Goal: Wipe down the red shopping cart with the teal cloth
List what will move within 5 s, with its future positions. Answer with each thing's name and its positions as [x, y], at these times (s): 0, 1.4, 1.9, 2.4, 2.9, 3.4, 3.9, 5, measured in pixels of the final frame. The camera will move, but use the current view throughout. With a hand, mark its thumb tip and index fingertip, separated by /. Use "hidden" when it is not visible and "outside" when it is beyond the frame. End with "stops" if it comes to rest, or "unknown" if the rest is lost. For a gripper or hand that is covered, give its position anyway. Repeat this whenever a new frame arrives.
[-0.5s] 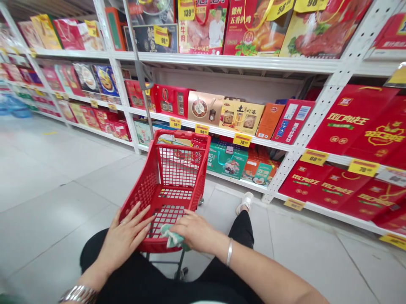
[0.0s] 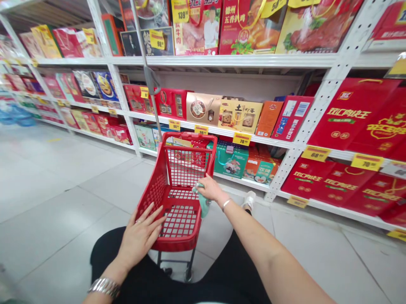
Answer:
red shopping cart: [180, 193] [198, 204] [202, 200] [196, 197] [186, 189] [179, 188] [168, 193] [173, 189]
teal cloth: [202, 197] [192, 211] [194, 205] [251, 187] [227, 200] [186, 192] [207, 165] [178, 240]
left hand: [159, 228]/[166, 217] [150, 207]/[153, 201] [148, 199]/[151, 196] [147, 187]/[151, 189] [208, 205]/[213, 186] [166, 208]/[158, 183] [148, 207]/[157, 208] [144, 222]/[154, 182]
right hand: [197, 187]/[198, 190] [192, 212]/[192, 213] [195, 215]/[189, 209] [255, 182]/[250, 179] [235, 201]/[228, 192] [196, 197]/[186, 188] [213, 170]/[208, 168] [183, 264]/[169, 253]

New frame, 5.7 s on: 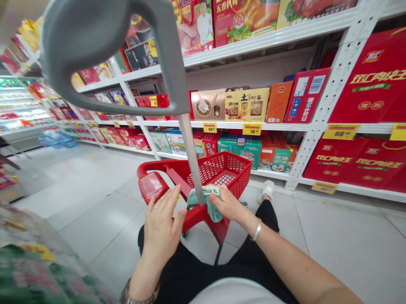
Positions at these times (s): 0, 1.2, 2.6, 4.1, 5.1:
red shopping cart: [206, 187] [195, 191] [198, 193] [198, 183] [207, 183]
teal cloth: hidden [212, 203] [241, 223] [237, 208] [210, 219]
left hand: [179, 209]/[181, 187] [187, 187]/[185, 187] [176, 186]/[180, 186] [200, 209]/[204, 194] [189, 213]/[183, 201]

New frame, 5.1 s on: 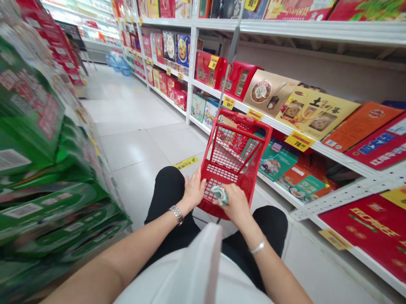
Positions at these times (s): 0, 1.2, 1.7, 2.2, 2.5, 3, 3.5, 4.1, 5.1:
red shopping cart: [232, 165] [239, 165] [237, 169] [240, 169] [241, 169] [243, 171] [232, 168] [223, 166] [229, 164]
teal cloth: [219, 195] [207, 196] [257, 176] [218, 177] [246, 177] [278, 174] [226, 169] [274, 185] [232, 172]
left hand: [202, 180]/[201, 167] [200, 169]/[200, 161] [199, 169]/[202, 161] [212, 161]/[210, 156] [212, 161]/[210, 158] [210, 155]/[210, 154] [220, 155]/[222, 155] [206, 152]/[208, 154] [227, 167]/[226, 168]
right hand: [215, 201]/[219, 193] [214, 198]/[204, 189] [260, 177]/[253, 175] [222, 177]/[218, 172] [251, 178]/[246, 172] [280, 175]/[275, 169] [233, 171]/[227, 166] [277, 185]/[269, 178] [236, 171]/[231, 170]

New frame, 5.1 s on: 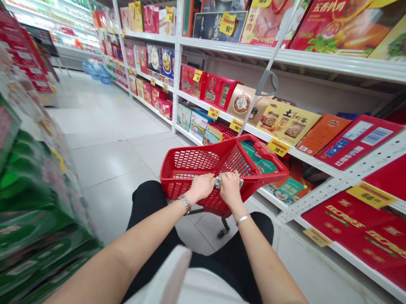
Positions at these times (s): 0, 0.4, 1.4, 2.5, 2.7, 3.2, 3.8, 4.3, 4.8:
red shopping cart: [216, 173] [219, 178] [219, 175] [213, 165] [215, 168] [215, 173] [213, 169] [215, 167] [217, 162]
teal cloth: [219, 182] [226, 185] [231, 208] [238, 201] [251, 196] [240, 195] [222, 184] [231, 177] [220, 183]
left hand: [213, 177]/[213, 178] [185, 174]/[182, 180] [204, 183]/[204, 182] [234, 203]/[232, 191] [225, 188]/[226, 176] [204, 167]/[203, 167] [199, 153]/[196, 157] [186, 146]/[189, 154] [202, 161]/[206, 161]
right hand: [222, 180]/[217, 179] [229, 183]/[224, 181] [235, 220]/[226, 215] [242, 202]/[239, 197] [255, 199]/[251, 195] [243, 199]/[240, 195] [223, 183]/[221, 177] [229, 170]/[227, 174] [225, 178]/[221, 172]

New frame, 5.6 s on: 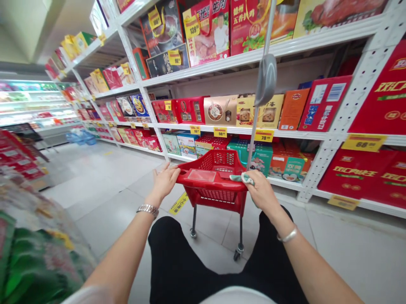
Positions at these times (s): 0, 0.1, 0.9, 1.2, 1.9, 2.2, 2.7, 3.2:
red shopping cart: [214, 179] [215, 179] [215, 172] [212, 178] [201, 181] [193, 174] [196, 179] [193, 195]
teal cloth: [242, 178] [242, 175] [220, 183] [221, 177] [222, 174] [215, 214] [200, 180] [207, 198]
left hand: [178, 169]/[182, 171] [178, 170]/[183, 173] [208, 191]/[210, 191] [206, 197]/[204, 189] [163, 183]/[168, 177] [204, 192]/[204, 178] [181, 191]/[185, 193] [147, 211]/[155, 216]
right hand: [244, 178]/[240, 182] [246, 174]/[242, 178] [213, 183]/[210, 187] [227, 178]/[222, 179] [229, 178]/[223, 180] [216, 196]/[210, 197] [200, 172]/[197, 175] [201, 188]/[206, 194]

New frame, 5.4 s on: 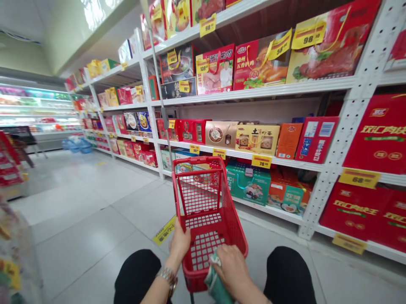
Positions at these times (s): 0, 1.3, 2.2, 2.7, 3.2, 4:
red shopping cart: [206, 221] [203, 216] [207, 216] [215, 217] [212, 223] [211, 227]
teal cloth: [217, 280] [205, 299] [206, 284] [230, 239] [225, 243] [227, 227]
right hand: [212, 261]/[216, 261] [200, 291]/[203, 280] [204, 267]/[201, 264] [229, 225]/[229, 229] [229, 228]/[229, 227] [232, 238]/[224, 232]

